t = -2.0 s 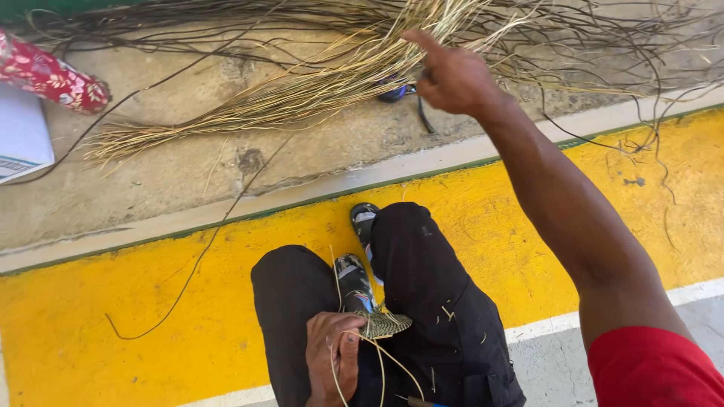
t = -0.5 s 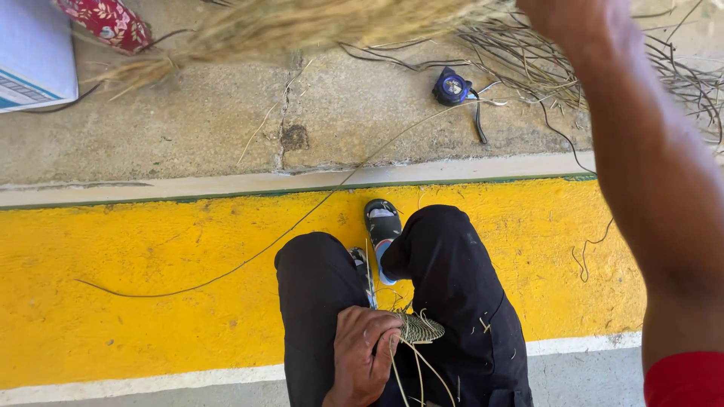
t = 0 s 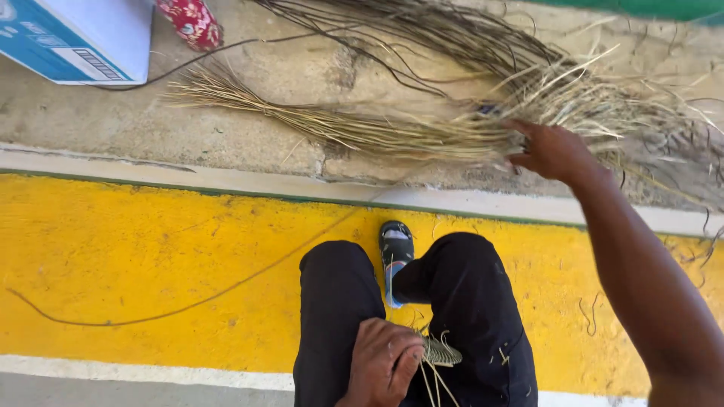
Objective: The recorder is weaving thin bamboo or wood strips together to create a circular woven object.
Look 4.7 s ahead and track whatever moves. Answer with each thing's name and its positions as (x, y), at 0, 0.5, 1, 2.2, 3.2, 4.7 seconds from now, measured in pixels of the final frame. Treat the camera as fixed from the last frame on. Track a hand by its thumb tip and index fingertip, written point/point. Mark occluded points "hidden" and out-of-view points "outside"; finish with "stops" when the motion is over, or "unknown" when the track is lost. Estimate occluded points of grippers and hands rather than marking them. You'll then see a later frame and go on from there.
bundle of pale straw-colored strips: (436, 136) (423, 126) stops
small round woven piece: (430, 352) (433, 339) (431, 333) (431, 335) (430, 335) (414, 353)
left hand: (420, 347)/(419, 344) (426, 341)/(424, 339) (428, 341)/(424, 339) (426, 340)/(423, 338) (426, 339)/(423, 334) (406, 340)/(405, 333)
right hand: (507, 153)/(510, 126) (472, 75)/(475, 73) (448, 90)/(451, 83) (434, 81)/(434, 80) (456, 76)/(466, 82) (641, 54)/(638, 53)

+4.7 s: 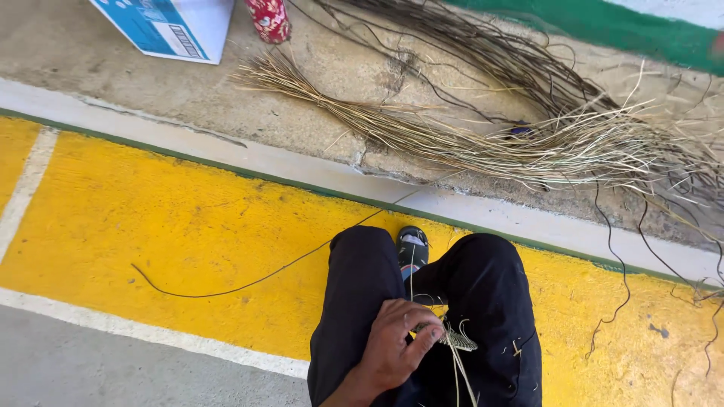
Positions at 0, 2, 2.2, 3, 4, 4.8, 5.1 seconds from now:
small round woven piece: (448, 338) (479, 326) stops
long thin dark strip: hidden hidden hidden outside (553, 359) (538, 377) (530, 358)
small knife with a brown handle: hidden hidden hidden (550, 380) (591, 377) (583, 375) (709, 391)

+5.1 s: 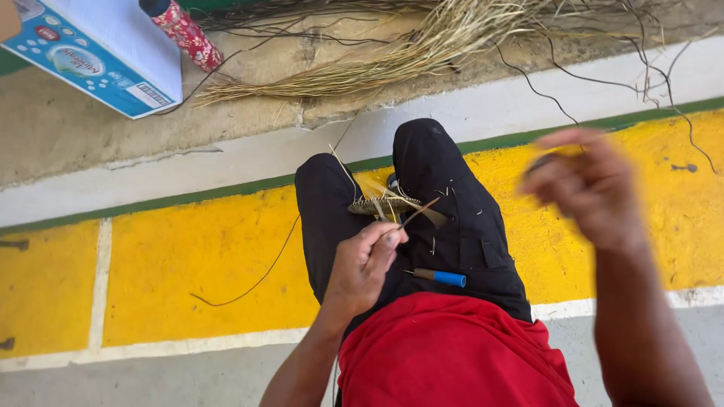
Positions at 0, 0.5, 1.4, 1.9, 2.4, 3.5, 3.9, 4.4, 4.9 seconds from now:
long thin dark strip: (416, 214) (423, 235) (428, 240) (424, 231) (422, 241) (428, 244) (407, 243) (411, 249) (407, 262)
small knife with a brown handle: (549, 165) (453, 225) (463, 224) (488, 200) (456, 226) (465, 228) (468, 210) (442, 233) (466, 223)
left hand: (393, 237)/(402, 242) (413, 244)/(423, 250) (413, 253)/(425, 260) (403, 251)/(413, 261) (409, 253)/(419, 261) (412, 259)/(424, 267) (389, 261)/(400, 268) (397, 264)/(409, 273) (387, 279)/(399, 288)
right hand: (539, 176)/(543, 149) (442, 235)/(441, 214) (456, 234)/(455, 220) (494, 204)/(489, 179) (448, 236)/(446, 223) (456, 238)/(458, 225) (474, 214)/(469, 188) (443, 243)/(437, 230) (488, 226)/(475, 215)

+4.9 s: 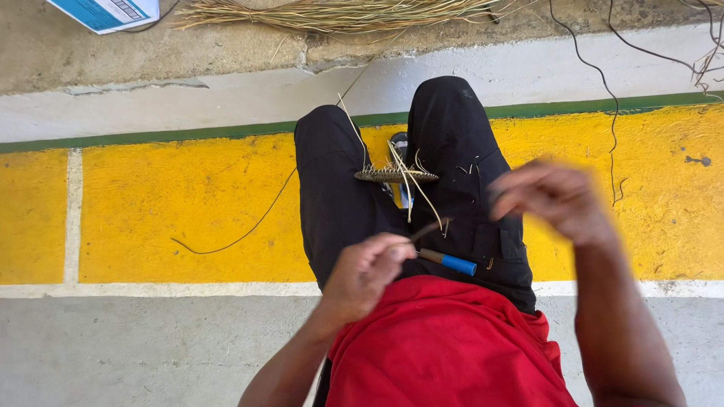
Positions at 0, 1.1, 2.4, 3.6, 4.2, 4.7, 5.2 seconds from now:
small round woven piece: (396, 175) (396, 175) (396, 175) (415, 213) (425, 231) (427, 233) (429, 221)
long thin dark strip: (424, 232) (404, 213) (315, 280) (278, 216) (282, 219) (284, 219) (298, 197)
small knife with a brown handle: (503, 198) (452, 195) (446, 25) stops
left hand: (401, 249)/(410, 258) (384, 227)/(397, 235) (404, 260)/(414, 260) (393, 209)/(403, 195) (413, 224)/(422, 216) (424, 220)/(425, 219) (422, 196)/(432, 191)
right hand: (519, 200)/(508, 187) (454, 200)/(445, 188) (396, 164)/(357, 172) (443, 218)/(439, 204) (450, 232)/(445, 220) (433, 188)/(424, 181) (642, 161)/(665, 142)

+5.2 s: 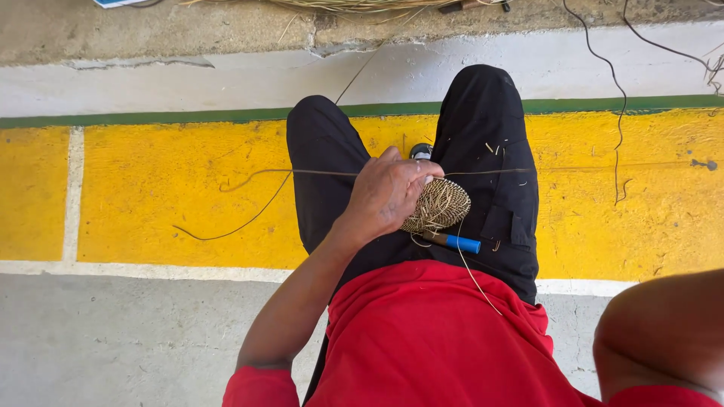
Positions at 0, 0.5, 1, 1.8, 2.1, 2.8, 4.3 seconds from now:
small round woven piece: (433, 205) (436, 204) (436, 205) (434, 202) (434, 205) (435, 207) (435, 232)
long thin dark strip: (300, 172) (304, 167) (302, 164) (301, 162) (300, 164) (299, 163) (295, 195)
left hand: (428, 177)/(439, 173) (431, 182)/(443, 173) (432, 185)/(444, 176) (431, 171)/(442, 168) (431, 177)/(440, 174) (430, 185)/(444, 178) (424, 234)/(423, 231)
right hand: (677, 130)/(705, 107) (484, 199)/(491, 192) (482, 185)/(494, 184) (609, 171)/(607, 169) (532, 192)/(534, 190) (452, 199)/(456, 191) (440, 182)/(439, 179)

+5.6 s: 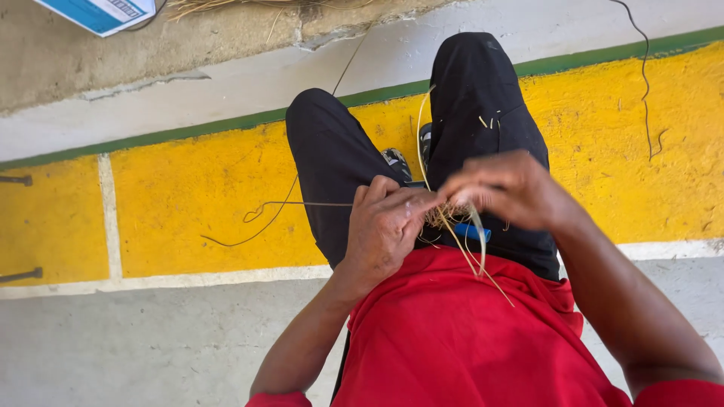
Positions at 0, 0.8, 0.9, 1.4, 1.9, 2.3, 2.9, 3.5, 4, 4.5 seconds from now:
small round woven piece: (443, 211) (444, 204) (448, 209) (453, 211) (442, 207) (437, 205) (436, 207) (434, 212) (434, 231) (419, 226)
long thin dark strip: (301, 203) (294, 189) (294, 197) (314, 200) (300, 206) (296, 197) (290, 199) (296, 201) (296, 229) (299, 215)
left hand: (429, 213)/(443, 197) (426, 205)/(443, 190) (427, 202)/(444, 188) (436, 205)/(450, 195) (428, 189)/(437, 182) (425, 189)/(438, 175) (423, 192)/(439, 176) (422, 202)/(438, 181) (428, 241)/(433, 224) (436, 244)/(431, 232)
right hand: (453, 198)/(458, 196) (426, 162)/(439, 168) (416, 133)/(442, 149) (406, 3)/(434, 31) unknown

